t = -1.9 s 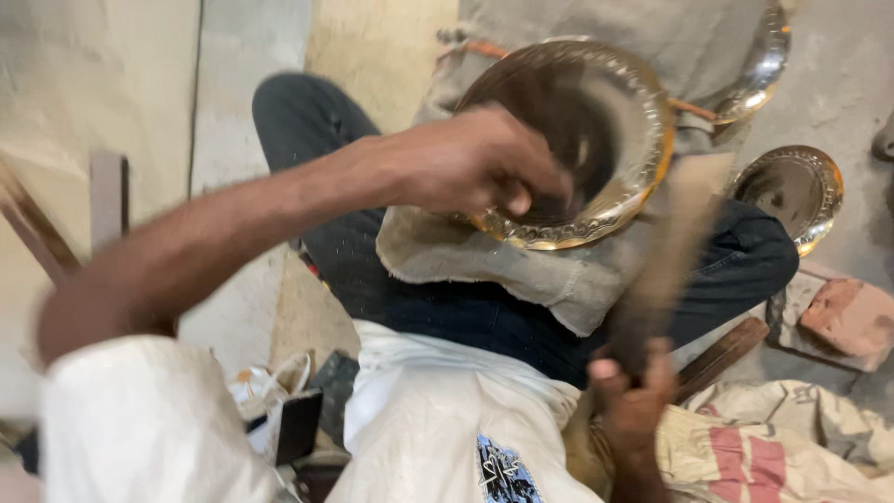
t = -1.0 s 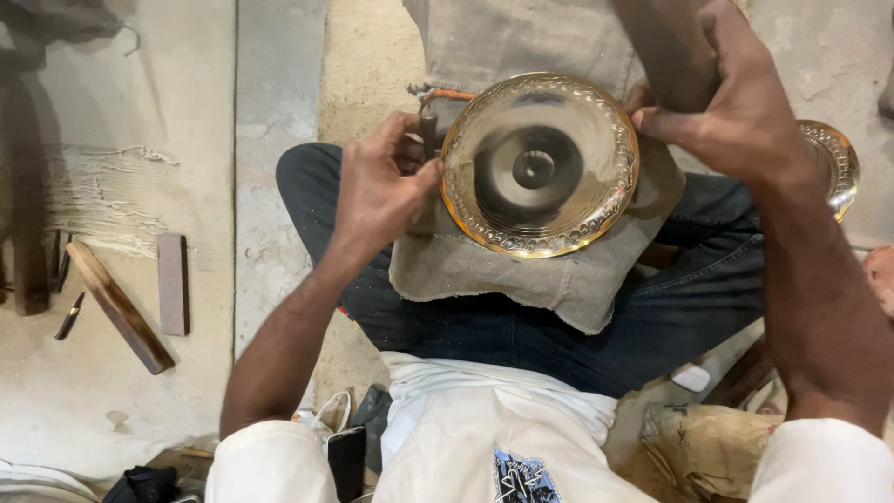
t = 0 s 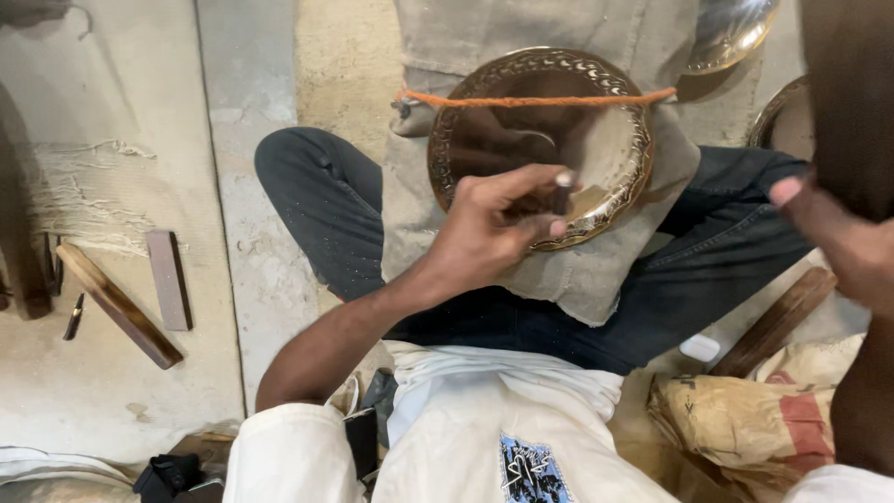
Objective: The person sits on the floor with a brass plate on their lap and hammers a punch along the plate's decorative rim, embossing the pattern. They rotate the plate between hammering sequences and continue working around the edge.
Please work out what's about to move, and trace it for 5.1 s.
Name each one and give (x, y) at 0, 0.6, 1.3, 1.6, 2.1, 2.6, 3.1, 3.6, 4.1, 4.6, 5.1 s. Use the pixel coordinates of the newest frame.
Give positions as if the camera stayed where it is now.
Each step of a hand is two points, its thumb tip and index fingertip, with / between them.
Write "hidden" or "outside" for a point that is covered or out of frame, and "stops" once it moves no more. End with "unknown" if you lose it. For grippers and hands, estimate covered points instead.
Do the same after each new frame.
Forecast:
flat wooden hammering stick: (852, 91) (638, 153) (649, 136) (714, 110) (627, 177) (643, 157) (779, 108) (686, 154) (619, 177) (666, 144) (645, 189)
left hand: (563, 224)/(570, 171) (568, 217)/(571, 167) (567, 222)/(566, 178) (566, 224)/(570, 174) (557, 225)/(565, 177) (552, 221)/(561, 186) (549, 220)/(552, 169) (550, 221)/(548, 188) (548, 221)/(554, 172) (543, 219)/(554, 176) (541, 218)/(558, 182)
right hand: (737, 203)/(788, 111) (703, 210)/(714, 122) (713, 209)/(734, 118) (718, 233)/(719, 158) (706, 242)/(707, 162) (699, 250)/(709, 169) (706, 244)/(707, 173) (688, 229)/(703, 144) (695, 255)/(707, 174) (689, 268)/(705, 194) (674, 268)/(708, 196)

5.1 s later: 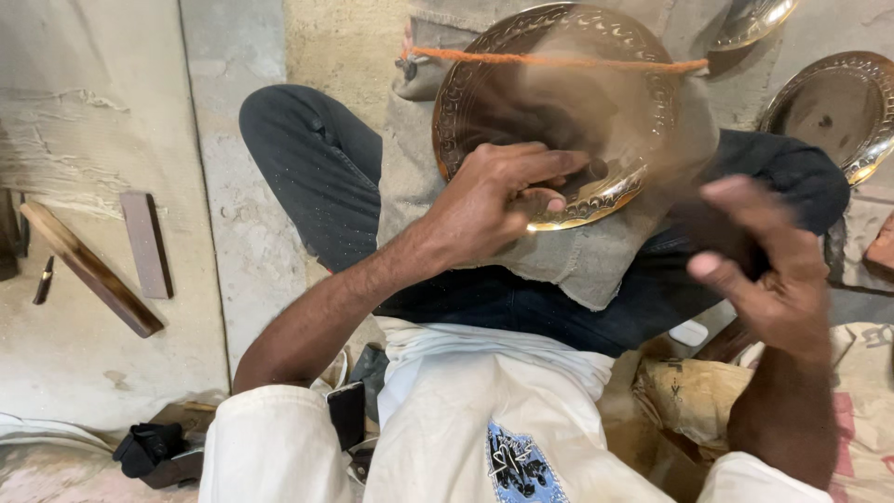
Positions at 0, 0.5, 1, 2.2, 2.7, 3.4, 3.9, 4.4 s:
flat wooden hammering stick: (677, 175) (691, 183) (640, 180) (682, 179) (745, 199) (722, 206) (715, 229) (681, 266)
small metal punch: (591, 172) (591, 173) hidden (570, 164) (570, 164) (564, 169) (565, 170) (556, 173)
left hand: (565, 199)/(587, 162) (563, 201)/(583, 159) (554, 199)/(579, 161) (534, 188)/(560, 154) (532, 193)/(559, 151) (522, 192)/(554, 152) (515, 184)/(553, 155) (508, 186)/(545, 153)
right hand: (700, 258)/(745, 186) (700, 259)/(745, 188) (702, 270)/(745, 206) (647, 273)/(647, 250) (638, 301)/(637, 267) (623, 310)/(622, 291) (624, 321)/(621, 298) (592, 320)/(598, 291)

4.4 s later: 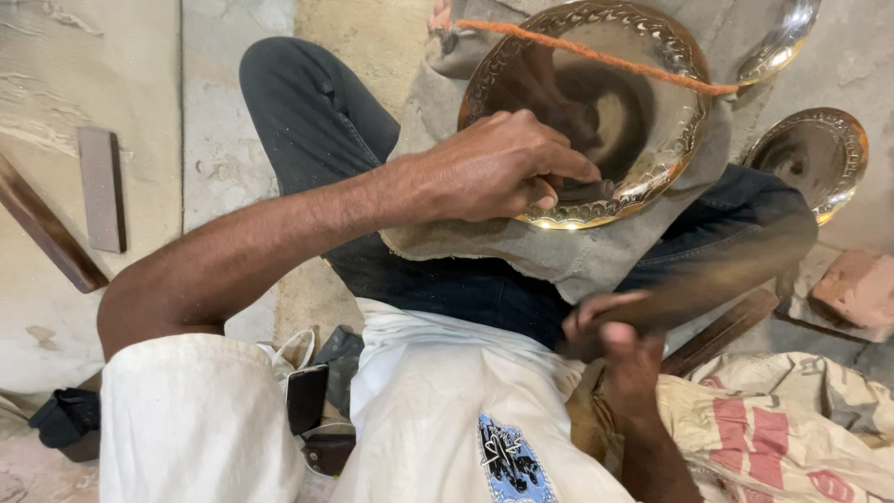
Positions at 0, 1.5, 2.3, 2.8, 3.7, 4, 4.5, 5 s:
engraved brass plate: (585, 113) (585, 113) (585, 113) (580, 91) (541, 84) stops
flat wooden hammering stick: (691, 286) (649, 227) outside (756, 87) (729, 57) (724, 87) (644, 118) (612, 127)
small metal punch: (601, 190) (573, 197) hidden hidden (567, 148) (558, 146) (545, 133) (542, 143)
left hand: (553, 195)/(594, 170) (542, 210)/(593, 192) (661, 376)/(801, 387) (662, 359)/(771, 385) (533, 195)/(567, 140) (517, 187)/(548, 130) (514, 179)/(541, 122) (512, 184)/(542, 139)
right hand: (606, 326)/(611, 300) (607, 319)/(647, 295) (676, 166)/(738, 140) (668, 153)/(737, 124) (685, 202)/(765, 152) (660, 232)/(745, 163) (648, 248)/(711, 175) (644, 262)/(726, 191)

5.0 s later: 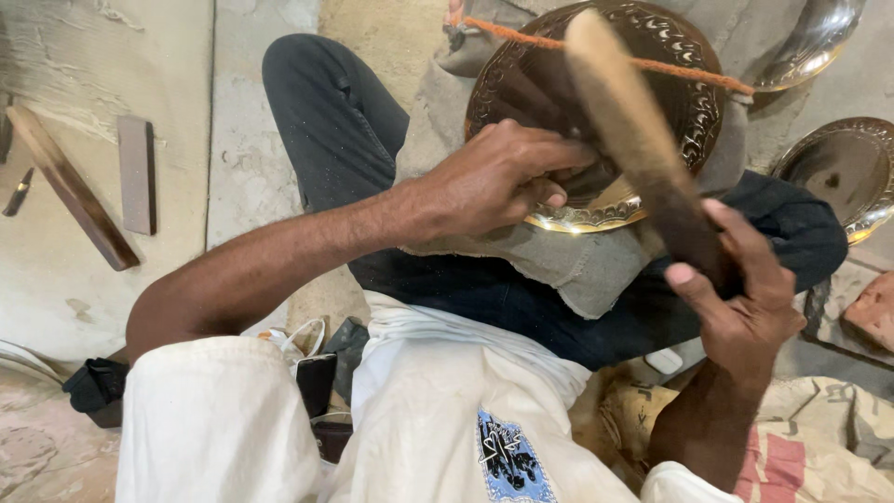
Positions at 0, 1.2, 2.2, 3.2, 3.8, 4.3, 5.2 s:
engraved brass plate: (592, 116) (592, 116) (592, 116) (592, 116) (592, 116) (592, 116) (560, 97)
flat wooden hammering stick: (650, 154) (732, 180) (654, 198) (666, 266) (674, 273) (673, 257) outside
small metal punch: (594, 163) (593, 180) (582, 178) (576, 182) (569, 186) (564, 184) (522, 35)
left hand: (567, 193)/(594, 160) (548, 202)/(584, 166) (536, 196)/(575, 162) (523, 191)/(571, 163) (518, 197)/(569, 166) (510, 196)/(564, 169) (492, 99)/(530, 26)
right hand: (670, 259)/(738, 207) (651, 303)/(713, 258) (621, 308)/(685, 262) (587, 333)/(620, 305) (575, 345)/(597, 321) (565, 342)/(582, 320) (620, 175)/(697, 152)

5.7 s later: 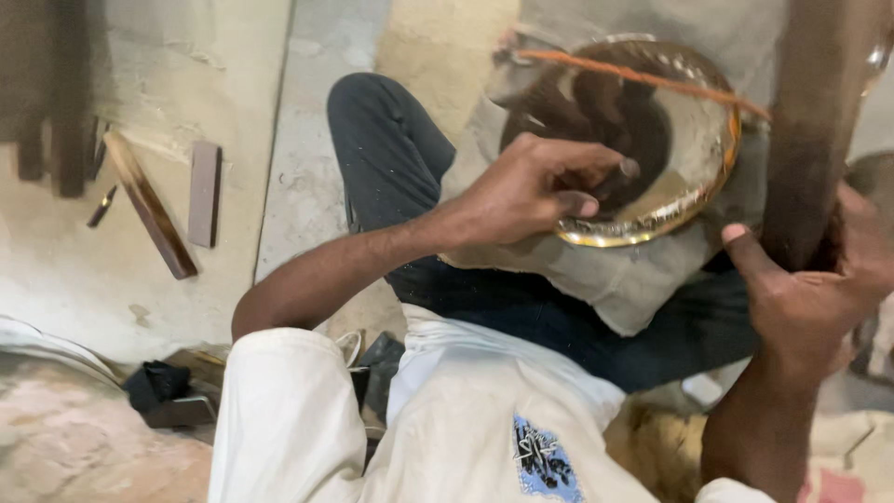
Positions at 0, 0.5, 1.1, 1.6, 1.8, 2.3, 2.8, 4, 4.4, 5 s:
flat wooden hammering stick: (817, 119) (725, 142) (726, 133) (773, 129) (732, 139) (695, 151) (647, 158) (687, 160) (704, 181) (730, 156)
small metal punch: (624, 170) (588, 167) (582, 160) (587, 162) (588, 162) (589, 164) (589, 167) (589, 171) (588, 173) (579, 170)
left hand: (595, 208)/(626, 157) (567, 202)/(596, 154) (558, 197)/(577, 144) (558, 200)/(581, 148) (563, 198)/(586, 146) (561, 198)/(586, 151) (561, 195)/(586, 153) (558, 202)/(586, 153) (555, 203)/(584, 154) (546, 196)/(575, 155)
right hand: (732, 225)/(794, 198) (693, 247)/(776, 182) (699, 213)/(737, 134) (699, 227)/(738, 147) (697, 237)/(740, 166) (687, 248)/(735, 174) (687, 247)/(736, 171) (681, 266)/(748, 206) (667, 277)/(717, 235) (663, 279)/(709, 225)

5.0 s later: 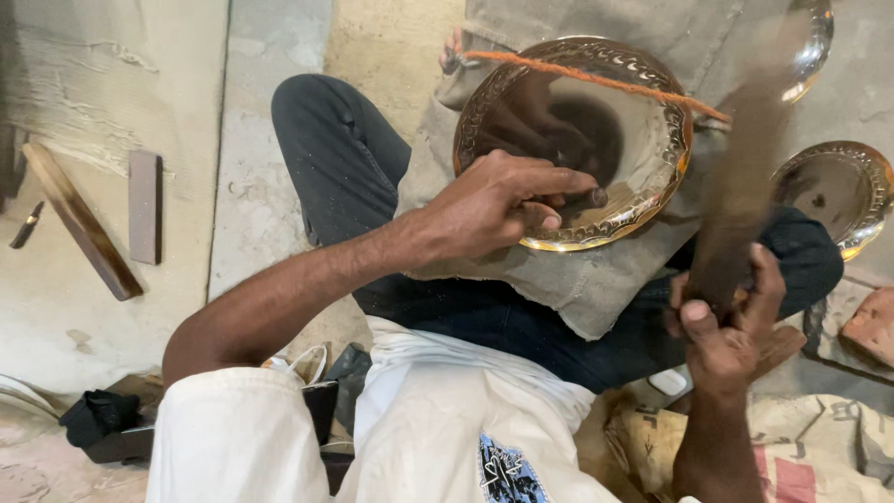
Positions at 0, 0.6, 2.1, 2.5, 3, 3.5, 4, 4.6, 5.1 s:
flat wooden hammering stick: (740, 182) (668, 202) (741, 252) (709, 272) (626, 247) (600, 251) (591, 261) (607, 243) (671, 283)
small metal punch: (594, 198) (587, 200) (569, 186) (566, 181) (561, 183) (549, 184) (552, 191) (545, 182) (544, 184)
left hand: (560, 225)/(588, 183) (554, 227)/(589, 180) (529, 209)/(565, 171) (529, 204)/(564, 162) (522, 201)/(561, 162) (510, 199)/(553, 166) (507, 201)/(553, 172) (503, 195)/(544, 162) (499, 202)/(539, 165)
right hand: (676, 303)/(720, 249) (656, 315)/(708, 261) (609, 335)/(620, 305) (605, 341)/(618, 307) (600, 340)/(610, 326) (590, 348)/(602, 327) (558, 347)/(567, 330) (573, 338)/(584, 319) (570, 340)/(580, 316)

